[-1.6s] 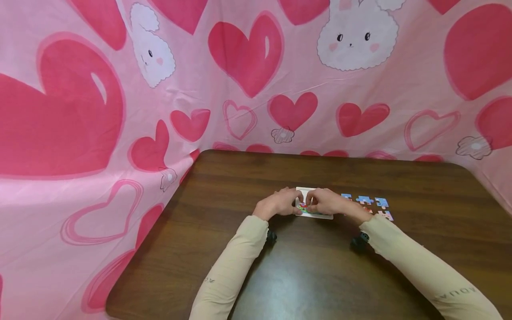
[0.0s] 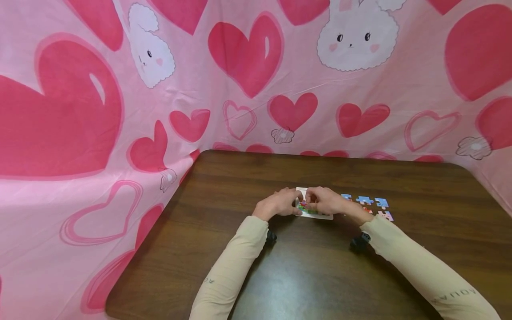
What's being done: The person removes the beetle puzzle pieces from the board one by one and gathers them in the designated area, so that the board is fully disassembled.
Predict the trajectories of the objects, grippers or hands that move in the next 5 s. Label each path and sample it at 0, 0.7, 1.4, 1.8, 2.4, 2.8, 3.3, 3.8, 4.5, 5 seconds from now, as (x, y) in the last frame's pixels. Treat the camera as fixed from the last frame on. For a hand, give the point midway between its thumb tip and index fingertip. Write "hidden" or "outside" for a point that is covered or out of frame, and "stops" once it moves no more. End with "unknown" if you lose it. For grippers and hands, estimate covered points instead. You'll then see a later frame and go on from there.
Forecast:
red, green and blue corner puzzle piece: (303, 206) (320, 211) (341, 220) (347, 226) (352, 228) stops
right hand: (308, 207) (324, 212) (344, 220) (350, 226) (355, 227) (351, 225) (325, 208) (316, 209) stops

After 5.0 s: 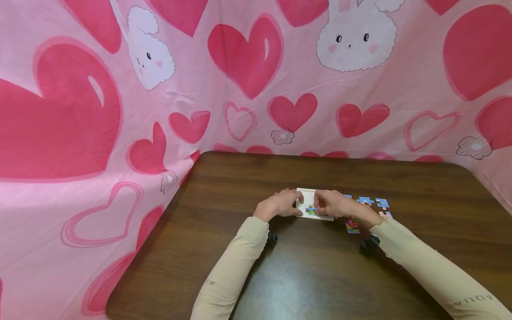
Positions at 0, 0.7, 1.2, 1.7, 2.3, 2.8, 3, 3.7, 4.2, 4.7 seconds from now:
green and purple edge puzzle piece: (314, 211) (319, 207) (337, 212) (358, 221) (373, 230) stops
right hand: (317, 211) (324, 207) (343, 212) (364, 220) (378, 228) (377, 230) (374, 228) (340, 214) (330, 215) (328, 214)

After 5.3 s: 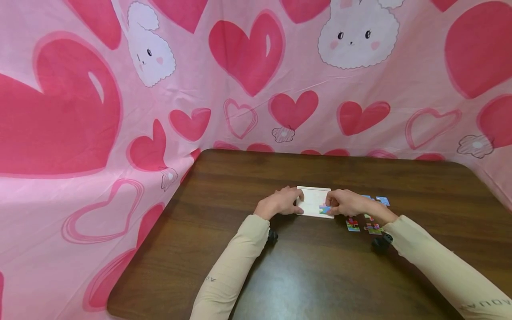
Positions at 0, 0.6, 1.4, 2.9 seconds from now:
blue and pink corner puzzle piece: (325, 209) (325, 209) (337, 207) (391, 231)
right hand: (329, 212) (330, 210) (342, 207) (395, 228)

